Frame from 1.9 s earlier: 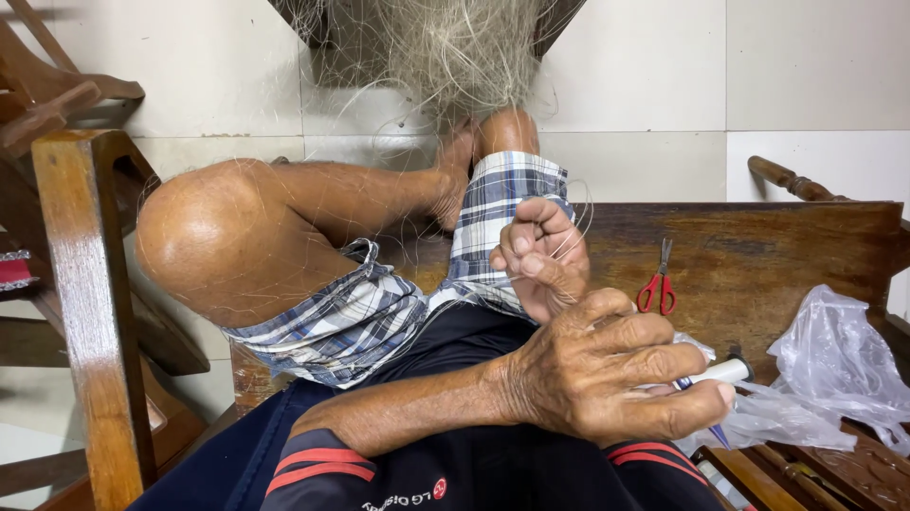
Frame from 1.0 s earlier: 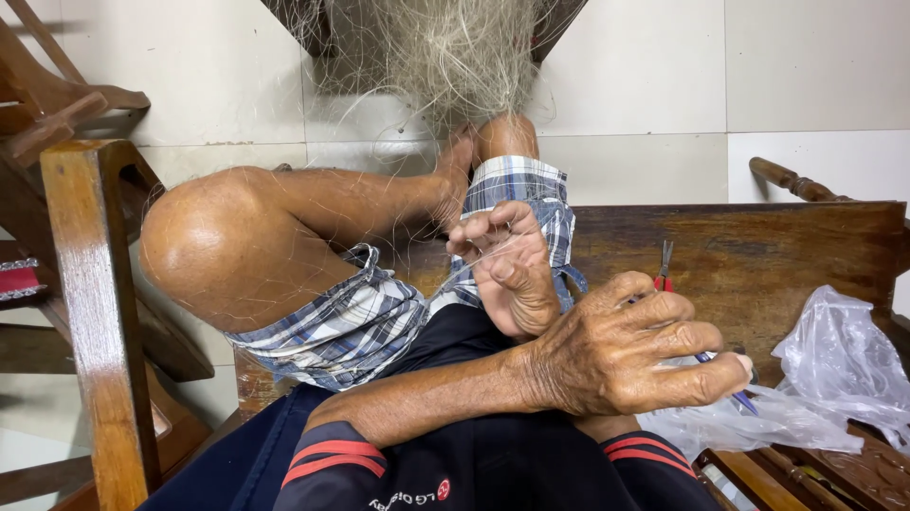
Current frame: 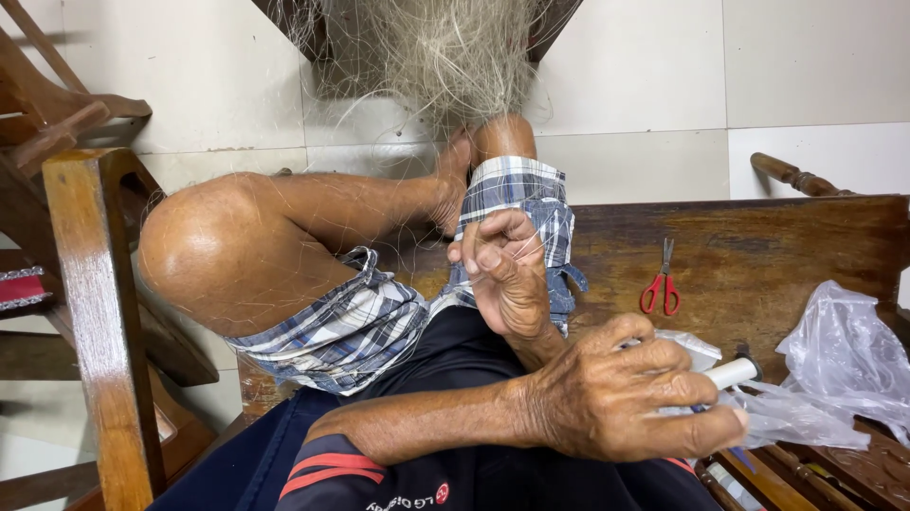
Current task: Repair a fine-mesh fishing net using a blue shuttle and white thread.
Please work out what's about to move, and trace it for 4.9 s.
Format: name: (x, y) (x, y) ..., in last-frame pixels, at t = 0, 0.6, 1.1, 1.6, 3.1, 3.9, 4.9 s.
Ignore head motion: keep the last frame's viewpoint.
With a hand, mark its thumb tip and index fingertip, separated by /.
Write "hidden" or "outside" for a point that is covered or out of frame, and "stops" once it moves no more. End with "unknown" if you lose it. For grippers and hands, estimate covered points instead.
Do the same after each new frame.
blue netting shuttle: (722, 433) (694, 468) (714, 454) (709, 435) (603, 416) outside hidden
left hand: (723, 416)/(736, 420) (732, 480)/(738, 467) (743, 481)/(752, 469) (738, 455)/(756, 453) (708, 437)/(760, 431) (698, 491)/(744, 486) (655, 505)/(680, 489)
right hand: (484, 258)/(488, 232) (482, 260)/(487, 234) (474, 244)/(479, 243) (457, 257)/(460, 263) (459, 242)/(462, 248) (506, 255)/(491, 195) (548, 211)/(544, 202)

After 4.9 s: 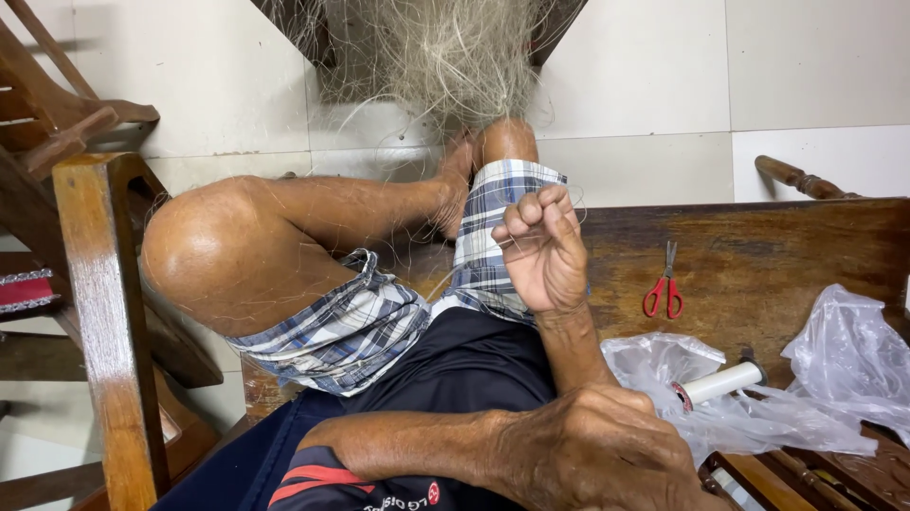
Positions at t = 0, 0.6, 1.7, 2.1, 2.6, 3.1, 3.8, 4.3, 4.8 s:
blue netting shuttle: hidden hidden (616, 426) (477, 266) (457, 235) (467, 235) (486, 247) (500, 262) (519, 275)
fine-mesh fishing net: (458, 71) (453, 75) (461, 74) (463, 80) (460, 87) (453, 88) (470, 79) (476, 72) (467, 71)
left hand: (653, 502)/(679, 487) (660, 496)/(680, 474) (605, 429)/(633, 394) (458, 272)/(462, 262) (461, 227)/(472, 235) (468, 228)/(474, 235) (464, 226)/(476, 232) (483, 248)/(479, 247) (510, 258)/(519, 258)
right hand: (549, 210)/(545, 202) (538, 235)/(520, 193) (522, 252)/(530, 248) (515, 269)/(524, 268) (517, 268)/(526, 266) (524, 259)/(532, 260) (516, 251)/(519, 256) (516, 257)/(516, 264) (507, 254)/(500, 258)

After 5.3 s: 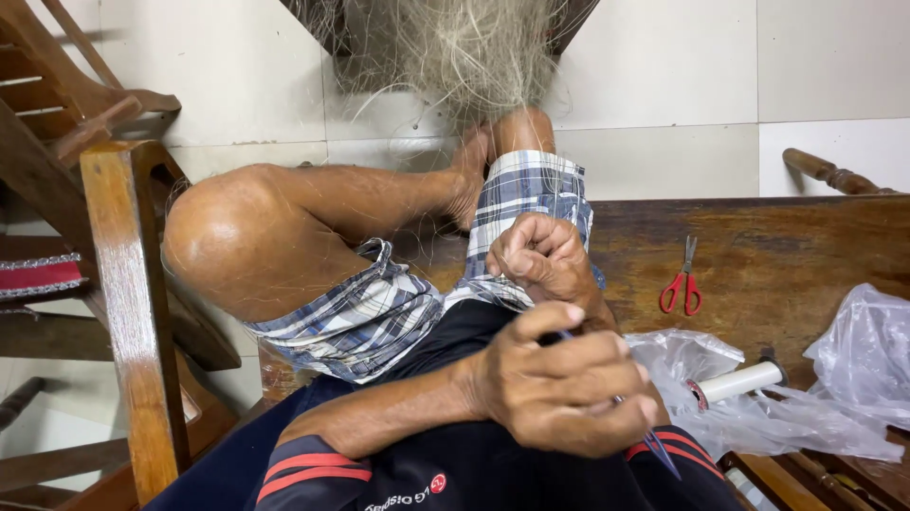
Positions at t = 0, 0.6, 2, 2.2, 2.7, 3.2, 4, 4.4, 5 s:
blue netting shuttle: (626, 409) (683, 453) (636, 418) (630, 422) (426, 247) (455, 217) (457, 214) (443, 218) (441, 213)
left hand: (640, 405)/(639, 407) (698, 464)/(707, 475) (623, 434)/(648, 412) (611, 424)/(630, 402) (460, 247)/(456, 222) (482, 214)/(479, 197) (494, 214)/(503, 214) (482, 210)/(490, 213) (485, 200)/(490, 208)
right hand: (517, 260)/(516, 263) (529, 244)/(511, 250) (498, 254)/(510, 222) (498, 259)/(529, 200) (511, 254)/(544, 189) (542, 239)/(542, 202) (562, 231)/(563, 201) (555, 234)/(574, 182) (558, 241)/(591, 185)

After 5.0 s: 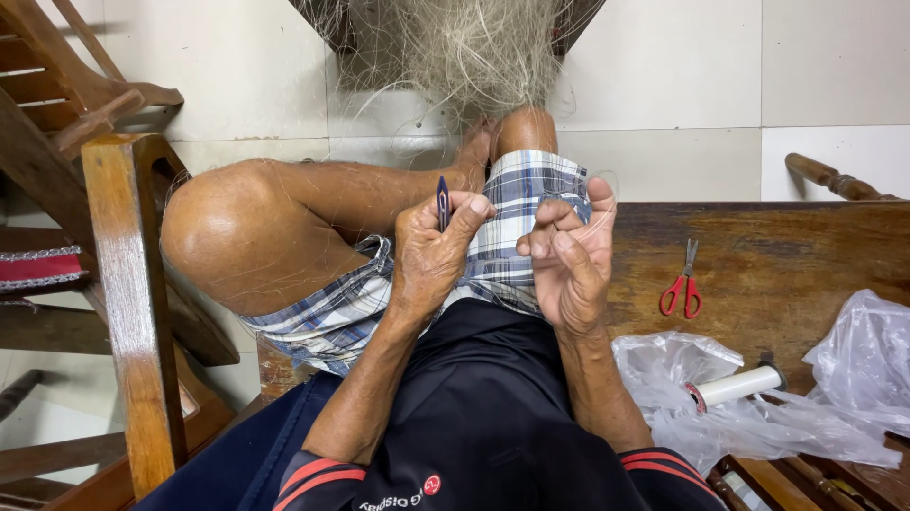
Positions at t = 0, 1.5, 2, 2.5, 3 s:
blue netting shuttle: (442, 207) (439, 224) (437, 224) (423, 223) (426, 223)
left hand: (486, 195)/(491, 203) (487, 212)/(490, 211) (484, 213)/(487, 212) (468, 210)/(472, 212) (463, 210)/(464, 224)
right hand: (559, 238)/(593, 182) (565, 227)/(587, 196) (508, 226)/(513, 225) (515, 218)/(520, 226) (517, 225)/(521, 239)

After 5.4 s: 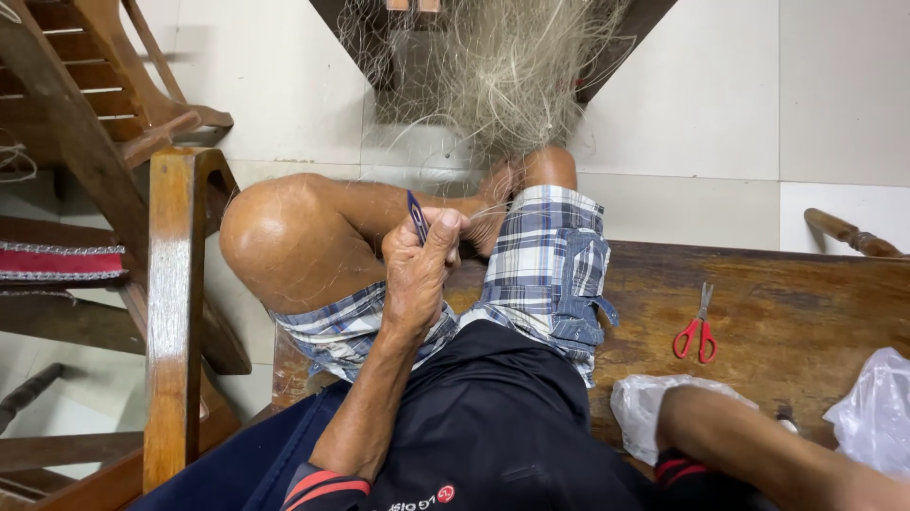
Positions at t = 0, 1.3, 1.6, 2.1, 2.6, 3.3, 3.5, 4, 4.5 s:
blue netting shuttle: (418, 219) (418, 217) (423, 218) (433, 241) (403, 279) (326, 222) (327, 230) (406, 291) (524, 237)
fine-mesh fishing net: (505, 85) (512, 92) (513, 96) (511, 100) (512, 102) (516, 109) (518, 104) (523, 104) (535, 103)
left hand: (450, 215)/(463, 228) (456, 212)/(468, 215) (460, 214)/(475, 211) (467, 240)/(478, 216) (436, 258)/(453, 252) (344, 227)/(391, 209) (339, 231)/(394, 207) (438, 294)/(467, 283) (524, 242)/(528, 222)
right hand: outside (564, 225)/(554, 222) (579, 221)/(568, 219) (592, 233)/(581, 231) (592, 235)/(580, 236) (605, 222)/(593, 220) (611, 226)/(601, 225) (605, 242)/(589, 228) (610, 232)/(602, 236)

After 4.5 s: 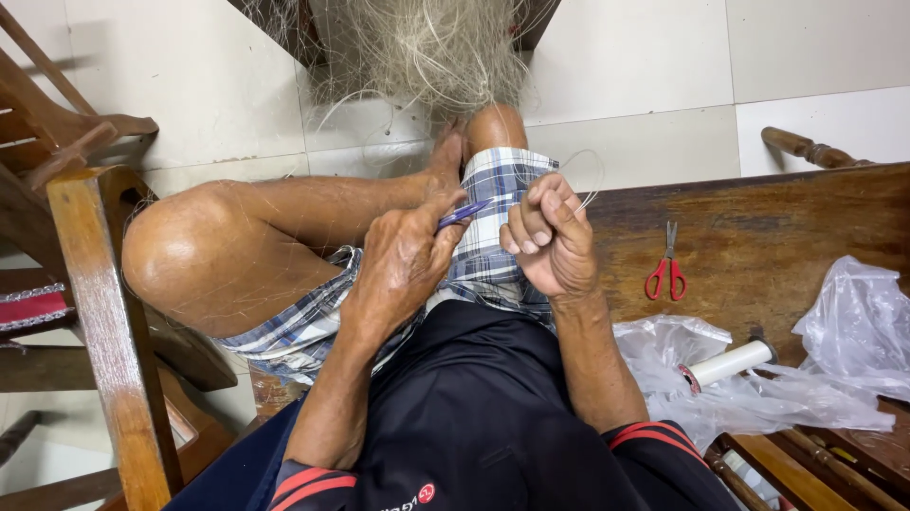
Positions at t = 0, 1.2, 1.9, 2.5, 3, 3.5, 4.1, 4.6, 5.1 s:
blue netting shuttle: (458, 214) (388, 269) (481, 312) (503, 307) (547, 375) (688, 437) (699, 450) (637, 425) (585, 393)
fine-mesh fishing net: (441, 65) (428, 74) (416, 74) (408, 81) (409, 81) (420, 69) (431, 60) (436, 59) (438, 60)
left hand: (458, 221)/(460, 198) (419, 261)/(436, 240) (506, 311)/(530, 299) (509, 302)/(518, 271) (563, 352)/(574, 312) (713, 397)/(714, 375) (736, 425)/(733, 387) (667, 402)/(669, 364) (609, 377)/(609, 344)
right hand: (545, 194)/(538, 200) (583, 175)/(571, 176) (577, 172)/(554, 175) (514, 194)/(510, 188) (530, 178)/(526, 177) (533, 176)/(531, 181) (550, 175)/(528, 175) (580, 185)/(544, 161) (604, 172)/(569, 150)

